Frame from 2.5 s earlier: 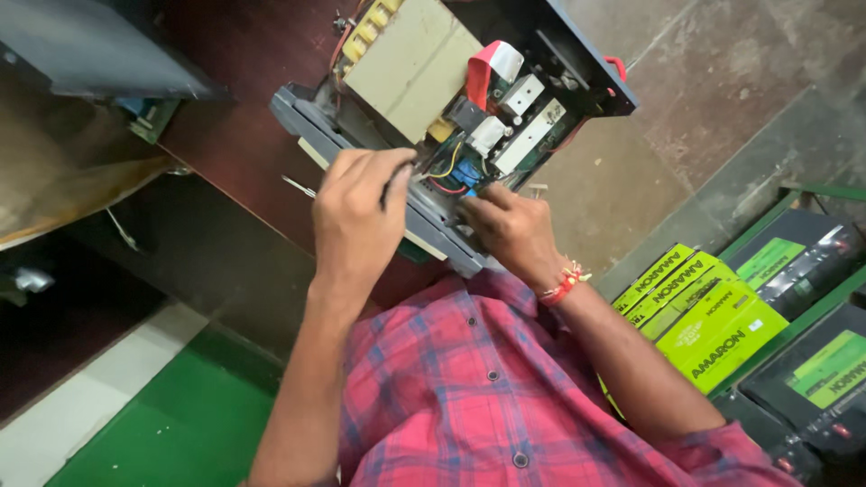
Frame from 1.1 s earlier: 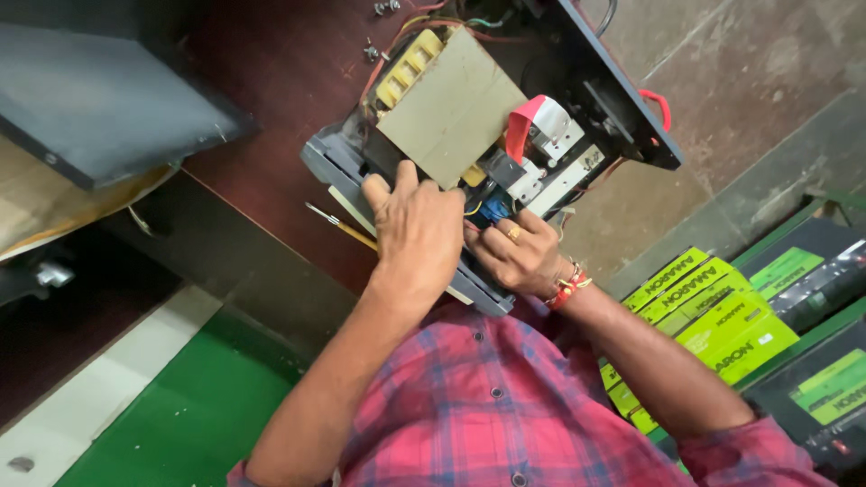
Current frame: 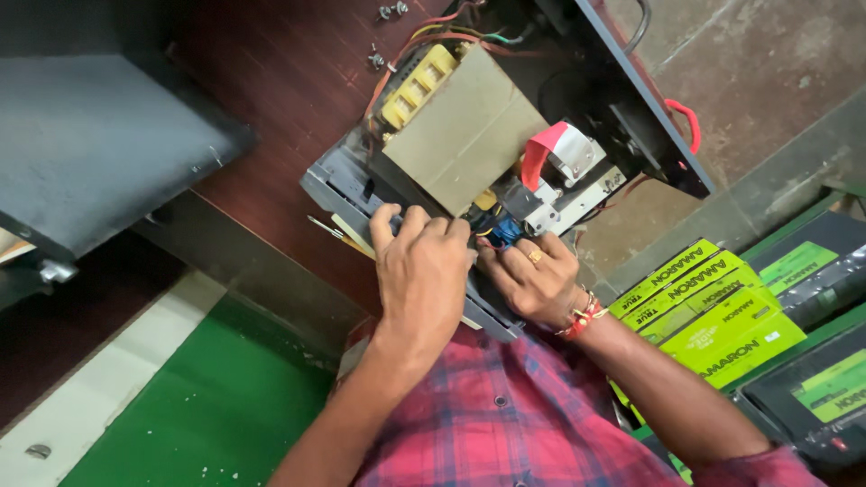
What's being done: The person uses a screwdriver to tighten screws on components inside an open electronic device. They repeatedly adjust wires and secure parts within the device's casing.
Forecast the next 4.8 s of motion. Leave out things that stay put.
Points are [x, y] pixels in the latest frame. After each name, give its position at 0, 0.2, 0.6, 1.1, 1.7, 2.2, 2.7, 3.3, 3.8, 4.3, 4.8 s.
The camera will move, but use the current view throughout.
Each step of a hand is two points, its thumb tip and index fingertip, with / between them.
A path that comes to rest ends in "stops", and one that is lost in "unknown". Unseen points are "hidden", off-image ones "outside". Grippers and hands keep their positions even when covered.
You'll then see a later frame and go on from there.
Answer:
yellow, red and black wire bundle: [483, 227] [486, 225] [486, 224] [485, 225] [485, 230] [471, 250] [473, 255] [472, 273] [470, 275] hidden hidden
left hand: [470, 250]/[461, 241] [466, 243]/[460, 239] [467, 239]/[464, 240] [472, 250]/[464, 243] [463, 238]/[463, 245] [457, 257]/[467, 240] [433, 259]/[447, 243] [457, 295]/[449, 265] [464, 293]/[457, 266] [518, 324]/[463, 268] [434, 349]/[407, 325]
right hand: [490, 250]/[483, 248] [491, 252]/[484, 244] [496, 251]/[482, 243] [500, 267]/[490, 250] [497, 265]/[482, 248] [509, 277]/[489, 256] [512, 255]/[476, 238] [510, 251]/[497, 255] [496, 255]/[481, 259] [507, 253]/[491, 239] [496, 255]/[476, 241]

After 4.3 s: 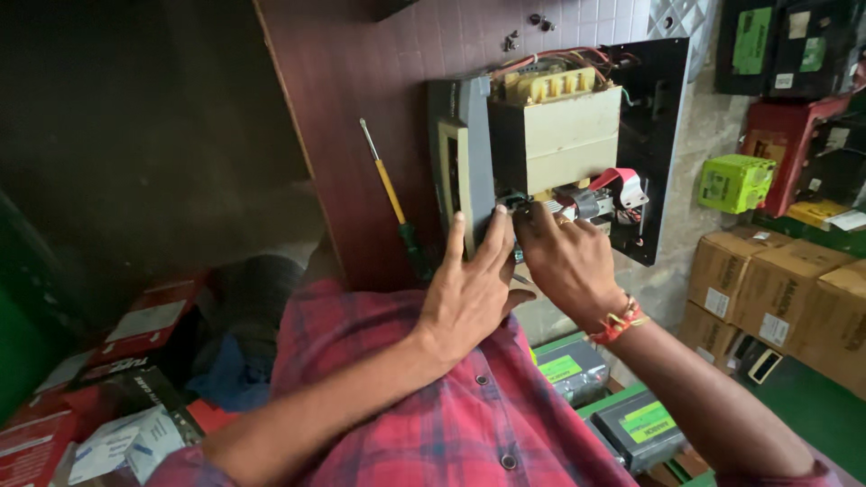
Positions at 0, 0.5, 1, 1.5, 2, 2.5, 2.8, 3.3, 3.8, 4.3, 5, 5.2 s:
left hand: [531, 293]/[502, 232] [464, 286]/[461, 251] [382, 264]/[364, 234] [406, 305]/[364, 278] [403, 346]/[366, 329] [383, 318]/[350, 307] [382, 303]/[366, 290] [542, 234]/[534, 228] [518, 199]/[508, 204] [510, 191]/[501, 197] [548, 229]/[549, 217] [546, 249]/[549, 241]
right hand: [536, 237]/[528, 221] [524, 236]/[511, 219] [549, 211]/[536, 206] [543, 195]/[554, 194] [539, 183]/[541, 181] [530, 192]/[536, 189] [547, 234]/[536, 227] [561, 313]/[564, 306] [572, 293]/[574, 287] [548, 256]/[548, 244] [545, 256]/[551, 239] [575, 246]/[580, 242]

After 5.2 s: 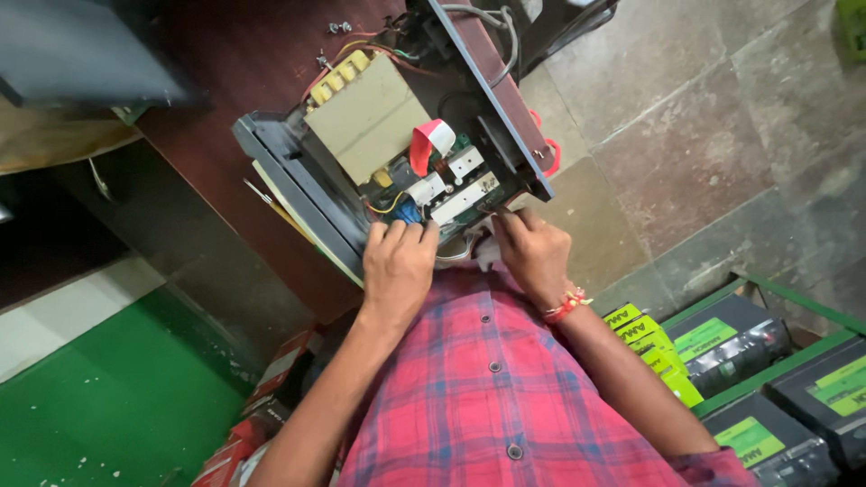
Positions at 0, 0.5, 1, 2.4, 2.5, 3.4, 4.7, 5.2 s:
green-handled screwdriver with yellow shaft: [292, 223] [292, 223] [292, 223] [527, 202] [527, 187] [486, 183] [457, 179] [497, 181]
left hand: [426, 240]/[431, 231] [425, 233]/[425, 238] [378, 256]/[375, 243] [569, 232]/[533, 180] [561, 218]/[516, 166] [520, 200]/[478, 163] [502, 204]/[490, 164] [515, 198]/[499, 163]
right hand: [493, 220]/[497, 215] [491, 218]/[497, 216] [470, 261]/[473, 254] [578, 247]/[579, 220] [561, 224]/[563, 199] [512, 211]/[509, 191] [516, 191]/[524, 208] [525, 167]/[532, 175]

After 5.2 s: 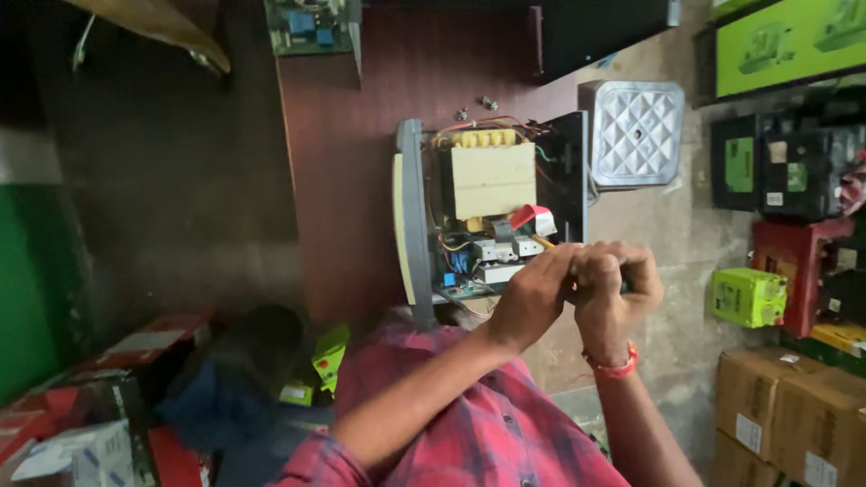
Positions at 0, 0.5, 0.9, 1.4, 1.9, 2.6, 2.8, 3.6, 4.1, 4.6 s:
green-handled screwdriver with yellow shaft: [568, 258] [659, 346] [680, 391] [628, 412] [627, 375] [553, 352] [569, 359] [621, 379] [584, 402] [535, 405]
left hand: [569, 277]/[578, 246] [620, 353]/[613, 333] [469, 87]/[475, 81] [478, 80]/[477, 76] [504, 160]/[508, 148] [524, 319]/[526, 313] [532, 329]/[533, 328] [502, 228]/[502, 202] [498, 236]/[496, 213] [499, 343]/[517, 349]
right hand: [611, 257]/[607, 265] [693, 347]/[709, 329] [689, 359]/[694, 356] [617, 388]/[627, 390] [611, 356]/[618, 351] [538, 341]/[541, 322] [551, 351]/[555, 333] [599, 367]/[600, 354] [563, 388]/[567, 375] [521, 391]/[530, 375]

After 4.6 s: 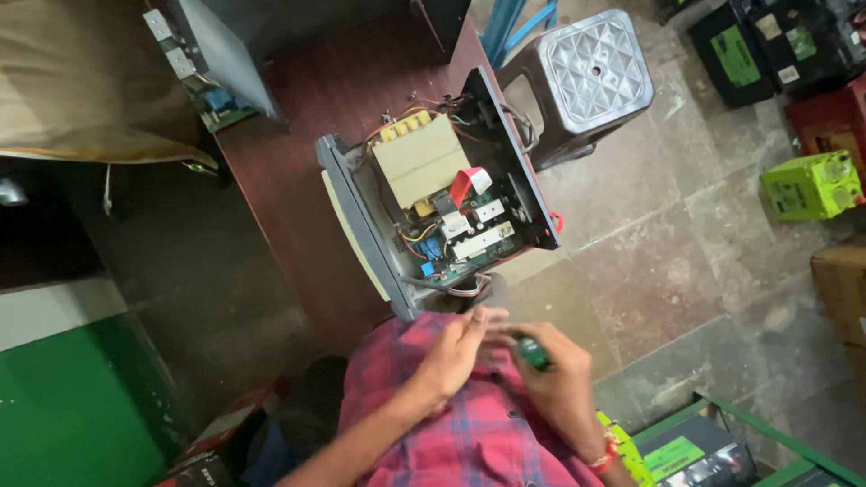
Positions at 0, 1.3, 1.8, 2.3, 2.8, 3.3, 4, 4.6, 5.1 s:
green-handled screwdriver with yellow shaft: [530, 353] [495, 302] [493, 295] [491, 292] [489, 293] [489, 294] [501, 285] [505, 276] [503, 274]
left hand: [482, 306]/[506, 308] [448, 314]/[448, 297] [445, 315]/[448, 286] [435, 307]/[440, 284] [436, 261]/[436, 262] [434, 257]/[435, 258] [433, 252]/[433, 253] stops
right hand: [514, 344]/[517, 326] [474, 294]/[466, 274] [479, 290]/[466, 268] [478, 291]/[465, 268] [479, 291]/[464, 268] [479, 289]/[465, 266] [483, 290]/[463, 264] [483, 289]/[461, 266] [478, 285]/[459, 267]

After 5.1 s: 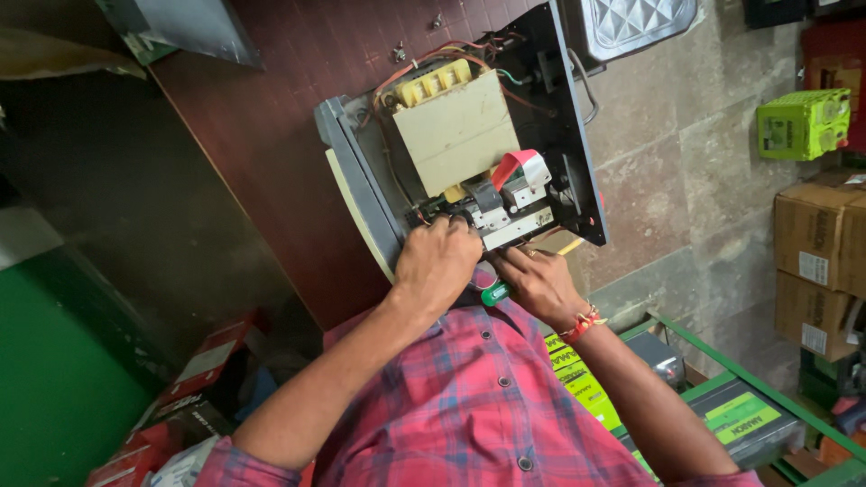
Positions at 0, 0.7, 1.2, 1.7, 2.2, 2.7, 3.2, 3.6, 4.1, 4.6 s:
green-handled screwdriver with yellow shaft: [539, 266] [548, 279] [592, 298] [594, 243] [600, 245] [652, 224] [560, 163] [599, 184] [599, 198] [695, 272]
red-sleeved metal strap: [513, 162] [513, 162] [513, 162] [513, 162] [513, 162] [513, 162] [521, 178] [527, 187] [528, 195] [536, 198]
thick red cable: [604, 202] [604, 202] [604, 202] [583, 201] [588, 194] [609, 221] stops
left hand: [461, 243]/[460, 243] [463, 245]/[464, 242] [507, 272]/[522, 266] [531, 273]/[535, 270] [536, 245]/[535, 236] [468, 253]/[479, 248] [497, 209]/[484, 185] [494, 211]/[477, 177] [475, 206]/[477, 196] [480, 213]/[473, 201]
right hand: [507, 276]/[489, 256] [514, 282]/[495, 254] [581, 274]/[588, 267] [592, 196]/[586, 204] [587, 204]/[580, 210] [625, 187]/[623, 191] [537, 184]/[544, 165] [550, 183]/[541, 175] [550, 194]/[543, 177] [666, 246]/[669, 236]

